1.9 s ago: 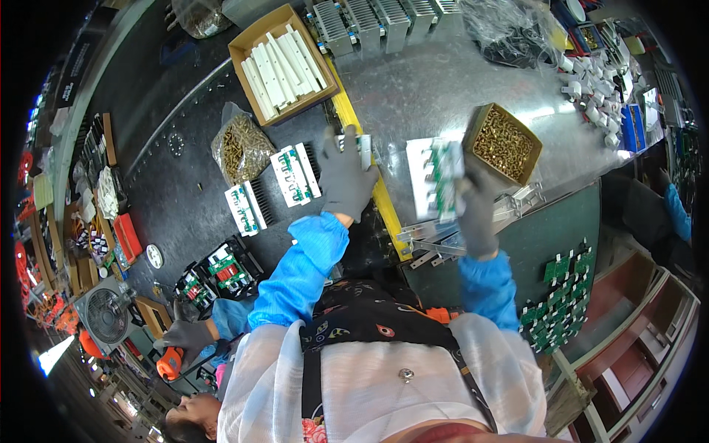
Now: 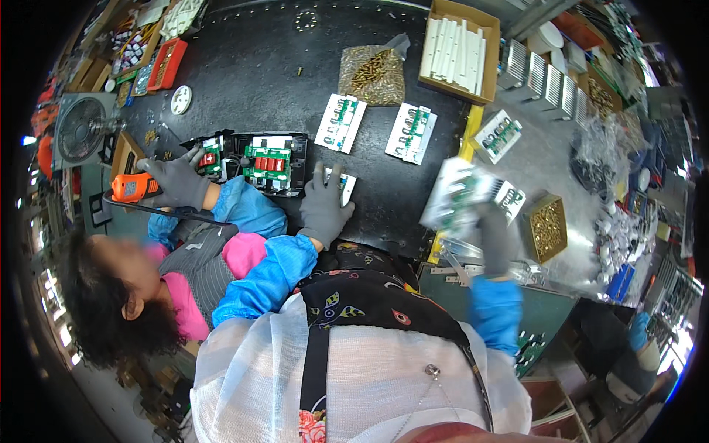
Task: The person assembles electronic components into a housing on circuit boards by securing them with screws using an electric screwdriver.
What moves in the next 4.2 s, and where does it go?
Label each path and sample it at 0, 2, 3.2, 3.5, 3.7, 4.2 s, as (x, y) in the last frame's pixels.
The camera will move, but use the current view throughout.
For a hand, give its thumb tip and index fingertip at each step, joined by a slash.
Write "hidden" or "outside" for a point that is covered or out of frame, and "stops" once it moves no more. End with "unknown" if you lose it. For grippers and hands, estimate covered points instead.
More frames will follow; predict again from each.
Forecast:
heatsink with green circuit board: (456, 197) (380, 211) (385, 217) (393, 209) (378, 210) (381, 211)
left hand: (350, 208)/(339, 168) (350, 201)/(335, 170) (407, 207)/(417, 179) (410, 214)/(418, 186) (383, 218)/(384, 188) (367, 201)/(359, 174)
right hand: (479, 207)/(472, 202) (429, 249)/(446, 230) (480, 249)/(494, 237) (482, 119)/(497, 102) (448, 60)/(472, 49) (449, 64)/(473, 41)

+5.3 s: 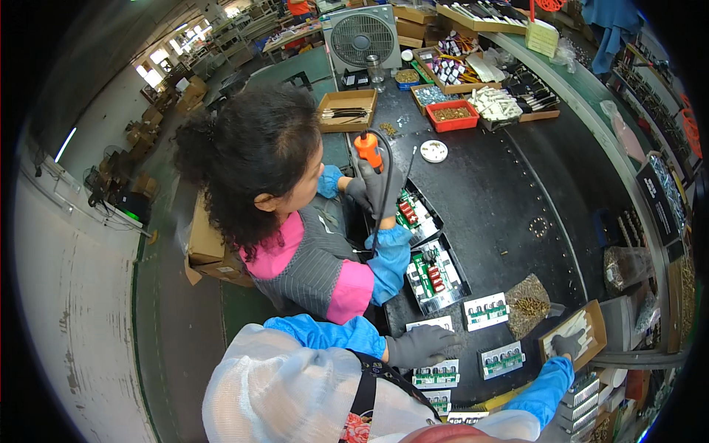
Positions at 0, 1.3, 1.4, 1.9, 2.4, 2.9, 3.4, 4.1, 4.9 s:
bunch of white plastic strips: hidden hidden hidden hidden (566, 348) (548, 356) (471, 359) (445, 385) (443, 370)
left hand: (440, 358)/(460, 339) (437, 358)/(456, 341) (437, 358)/(456, 339) (433, 361)/(453, 341) (439, 363)/(456, 344) (516, 359)/(523, 346) (471, 369)/(469, 372) (433, 390)/(436, 378) (436, 374)/(433, 371)
right hand: (557, 339)/(586, 328) (561, 343)/(588, 332) (561, 343)/(584, 336) (559, 342)/(573, 344) (570, 349)/(569, 344) (532, 369)/(554, 348) (464, 400)/(478, 399) (433, 411)/(445, 414) (432, 377)/(440, 373)

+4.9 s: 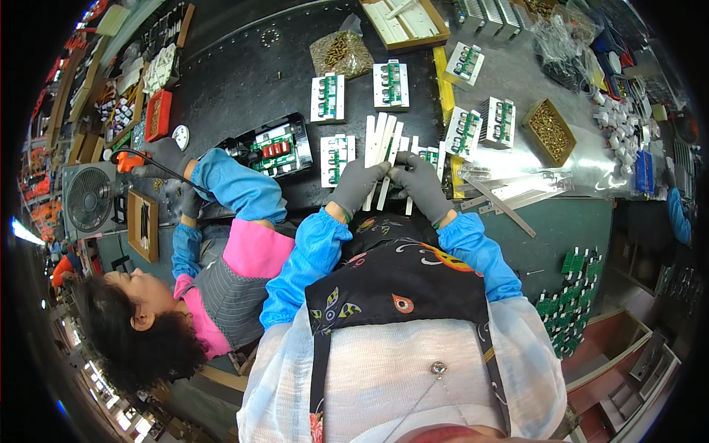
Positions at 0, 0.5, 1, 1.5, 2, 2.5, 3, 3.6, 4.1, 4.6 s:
bunch of white plastic strips: (381, 155) (371, 149) (353, 145) (334, 164) (323, 160) (326, 155) (325, 155) (325, 155) (325, 155) hidden
left hand: (387, 164)/(387, 167) (379, 159)/(372, 160) (364, 160)/(364, 158) (347, 170)/(352, 165) (328, 167)/(323, 164) (329, 161)/(324, 156) (331, 164)/(321, 155) (326, 168)/(316, 158) (329, 159)/(312, 141) (334, 139)/(321, 118)
right hand: (391, 168)/(392, 159) (403, 161)/(412, 161) (389, 156)/(395, 150) (350, 159)/(351, 160) (351, 150)/(357, 157) (359, 153)/(361, 159) (381, 133)/(379, 128) (412, 2)/outside (387, 31)/(397, 22) (391, 38)/(400, 38)

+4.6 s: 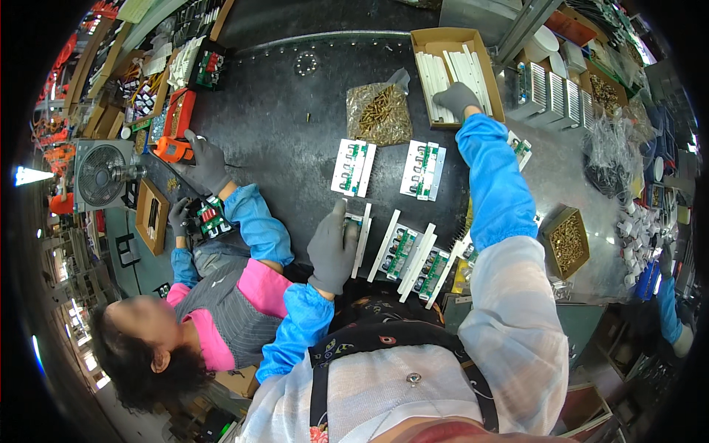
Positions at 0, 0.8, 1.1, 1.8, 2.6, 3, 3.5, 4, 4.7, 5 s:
bunch of white plastic strips: (441, 89) (399, 159) (391, 171) (366, 159) (410, 174) (448, 176) (443, 170) stops
left hand: (350, 224)/(340, 201) (358, 155)/(363, 155) (356, 162)/(357, 162) (345, 162)/(344, 156) (416, 164)/(420, 165) (408, 156)/(404, 160) (413, 138)/(404, 128) (425, 81)/(410, 59) (418, 87)/(413, 74) (417, 86)/(415, 79)
right hand: (437, 98)/(448, 96) (390, 168)/(388, 162) (388, 177)/(391, 176) (368, 173)/(377, 168) (422, 181)/(417, 183) (447, 178)/(455, 169) (436, 184)/(445, 167) (461, 126)/(470, 111) (425, 93)/(442, 73) (430, 89)/(439, 88)

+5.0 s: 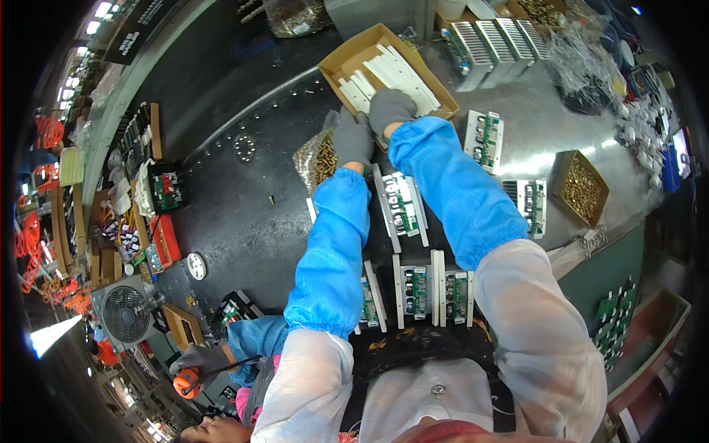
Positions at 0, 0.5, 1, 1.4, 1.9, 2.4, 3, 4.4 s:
bunch of white plastic strips: (384, 86) (409, 93) (517, 146) (493, 139) (513, 133) (554, 195) hidden (544, 210)
bunch of white plastic strips: hidden hidden hidden hidden (402, 81) (391, 79) (368, 91) (464, 218)
left hand: (359, 112)/(354, 105) (402, 96)/(404, 93) (475, 128)/(467, 125) (474, 131)/(461, 117) (411, 92)/(377, 82) (406, 91)/(368, 73) (392, 95)/(361, 85) (474, 244)/(474, 235)
right hand: (375, 106)/(384, 100) (407, 106)/(407, 106) (513, 146)/(510, 155) (492, 143)/(495, 147) (516, 147)/(517, 137) (554, 219)/(558, 207) (550, 205)/(553, 192) (512, 260)/(516, 255)

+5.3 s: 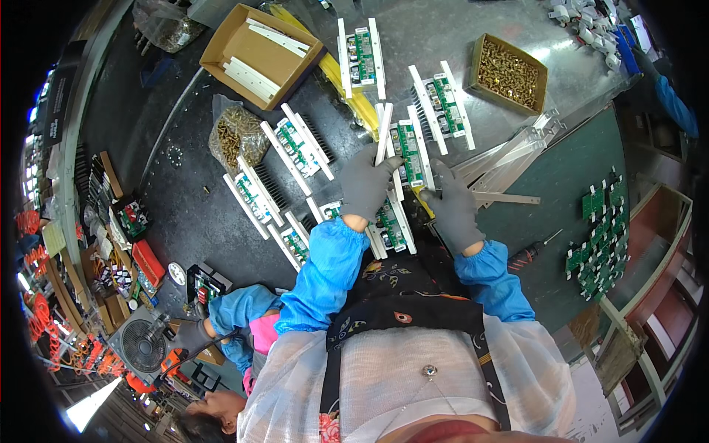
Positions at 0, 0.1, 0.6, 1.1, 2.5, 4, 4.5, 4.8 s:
bunch of white plastic strips: (384, 138) (380, 139) (256, 78) (275, 59) stops
orange electric screwdriver: (518, 260) (518, 260) (518, 260) (518, 260) (515, 277) (576, 422) (528, 406) (543, 394)
handful of brass screws: hidden hidden hidden hidden hidden (224, 150) (356, 254) (400, 272)
left hand: (396, 160)/(390, 152) (392, 160)/(384, 149) (276, 84)/(277, 80) (236, 136)/(226, 122) (233, 126)/(233, 112) (199, 141)/(204, 129) (336, 239)/(358, 210) (387, 271)/(421, 242)
right hand: (428, 191)/(435, 165) (429, 191)/(436, 164) (419, 209)/(412, 188) (473, 248)/(471, 233) (520, 279)/(520, 268) outside/(580, 439) outside/(587, 420) (529, 427)/(608, 398)

